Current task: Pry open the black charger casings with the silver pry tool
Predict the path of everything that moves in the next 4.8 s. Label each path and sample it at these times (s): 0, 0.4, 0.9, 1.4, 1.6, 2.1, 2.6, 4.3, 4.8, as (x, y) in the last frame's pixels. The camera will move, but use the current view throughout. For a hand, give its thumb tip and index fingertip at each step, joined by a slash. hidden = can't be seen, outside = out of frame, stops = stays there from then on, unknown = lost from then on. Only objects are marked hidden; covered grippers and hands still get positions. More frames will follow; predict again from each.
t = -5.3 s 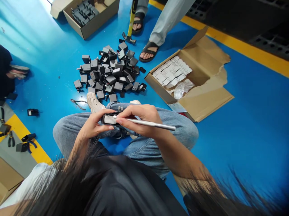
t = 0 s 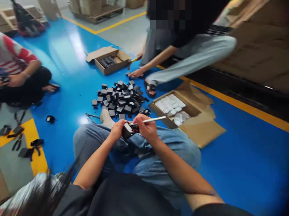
silver pry tool: (150, 120) (152, 123) (148, 124) (174, 114) (165, 113) (148, 114) (145, 112) hidden hidden
black charger casing: (130, 130) (127, 136) (126, 139) (124, 127) (112, 121) (58, 117) (57, 121) stops
left hand: (127, 118)/(132, 124) (126, 124)/(132, 130) (128, 125)/(132, 130) (130, 122)/(127, 122) (117, 124)/(112, 115) (64, 114)/(60, 114) (80, 104)/(76, 102) (112, 130)/(113, 123) (121, 139)/(117, 126)
right hand: (135, 116)/(132, 122) (140, 118)/(139, 129) (140, 120)/(142, 131) (167, 105)/(153, 110) (156, 104)/(148, 109) (135, 110)/(134, 114) (136, 107)/(133, 111) unknown

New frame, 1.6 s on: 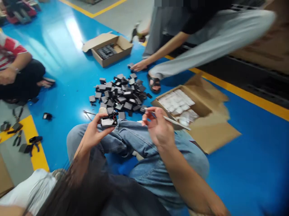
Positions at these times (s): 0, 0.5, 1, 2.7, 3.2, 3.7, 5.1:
silver pry tool: (168, 119) (148, 116) (144, 114) hidden hidden hidden (141, 137)
black charger casing: (108, 121) (54, 114) (54, 119) stops
black charger casing: hidden hidden hidden hidden (110, 133) (100, 131) (113, 135)
left hand: (111, 127)/(107, 117) (60, 112)/(56, 112) (77, 102)/(72, 99) (105, 135)/(108, 125) (117, 142)/(113, 127) (110, 139)/(105, 124) (116, 137)/(113, 127)
right hand: (158, 108)/(147, 111) (134, 110)/(133, 114) (135, 107)/(131, 112) unknown

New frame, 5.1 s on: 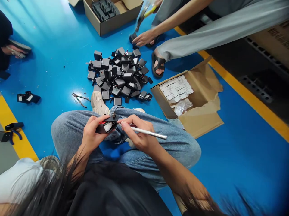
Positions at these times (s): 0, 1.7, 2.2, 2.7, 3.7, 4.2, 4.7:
silver pry tool: (144, 131) hidden outside hidden hidden hidden (93, 121)
black charger casing: (107, 125) hidden hidden (4, 197) (42, 157) (44, 153) (64, 134)

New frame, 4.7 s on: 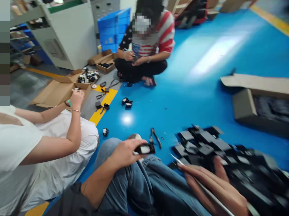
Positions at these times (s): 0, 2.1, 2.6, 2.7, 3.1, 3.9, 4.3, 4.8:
silver pry tool: (208, 191) hidden hidden hidden hidden (222, 184) (225, 189) (205, 182)
black charger casing: (144, 149) (152, 156) (152, 156) (152, 156) (148, 153) (151, 155) (152, 156) (147, 155)
left hand: (146, 155)/(147, 142) (150, 161)/(154, 148) (150, 160)/(154, 148) (150, 160)/(154, 148) (149, 159)/(152, 146) (153, 163)/(154, 151) (154, 165)/(151, 149) (154, 165)/(151, 150)

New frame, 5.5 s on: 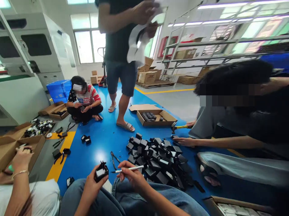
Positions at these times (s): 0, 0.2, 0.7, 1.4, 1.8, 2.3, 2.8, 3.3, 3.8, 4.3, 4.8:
silver pry tool: (129, 169) (130, 166) (111, 159) (121, 174) (121, 173) (121, 171) (121, 170) (121, 172) (120, 169) (121, 168) (118, 161)
black charger casing: (101, 172) (96, 169) (88, 169) (100, 176) (100, 175) stops
left hand: (108, 172)/(103, 165) (102, 171)/(97, 163) (93, 170)/(90, 162) (103, 178)/(102, 168) (104, 177)/(102, 167) (103, 176)/(101, 167) (103, 177)/(102, 167) (104, 177)/(101, 167) (104, 179)/(100, 167) (103, 176)/(100, 167) (104, 176)/(100, 168)
right hand: (122, 167)/(119, 168) (119, 165)/(119, 167) (97, 157)/(103, 165) (107, 165)/(112, 176) (106, 164)/(114, 174) (107, 163)/(111, 173) (108, 162)/(113, 174) (107, 162)/(114, 174) (107, 161)/(113, 171) (107, 160)/(113, 171) (110, 156)/(114, 166)

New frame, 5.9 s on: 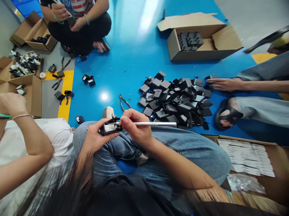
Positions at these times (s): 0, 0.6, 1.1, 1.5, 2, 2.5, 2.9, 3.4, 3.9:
silver pry tool: (147, 124) (161, 116) (155, 111) (157, 121) (147, 125) (151, 134) (150, 134) (147, 134) (150, 136)
black charger casing: (111, 127) (114, 127) (113, 125) (113, 126) (111, 130) (110, 134) stops
left hand: (118, 132)/(114, 122) (118, 131)/(114, 120) (118, 128)/(112, 119) (120, 130)/(110, 120) (116, 136)/(110, 123) (117, 147)/(109, 126) (117, 146)/(108, 126) (118, 144)/(109, 126) (115, 147)/(110, 128)
right hand: (121, 118)/(124, 126) (139, 104)/(136, 119) (148, 96)/(139, 114) (129, 110)/(133, 123) (114, 118)/(126, 129) (112, 128)/(124, 136) (112, 127)/(124, 136) (111, 125)/(123, 134) (112, 126)/(126, 137)

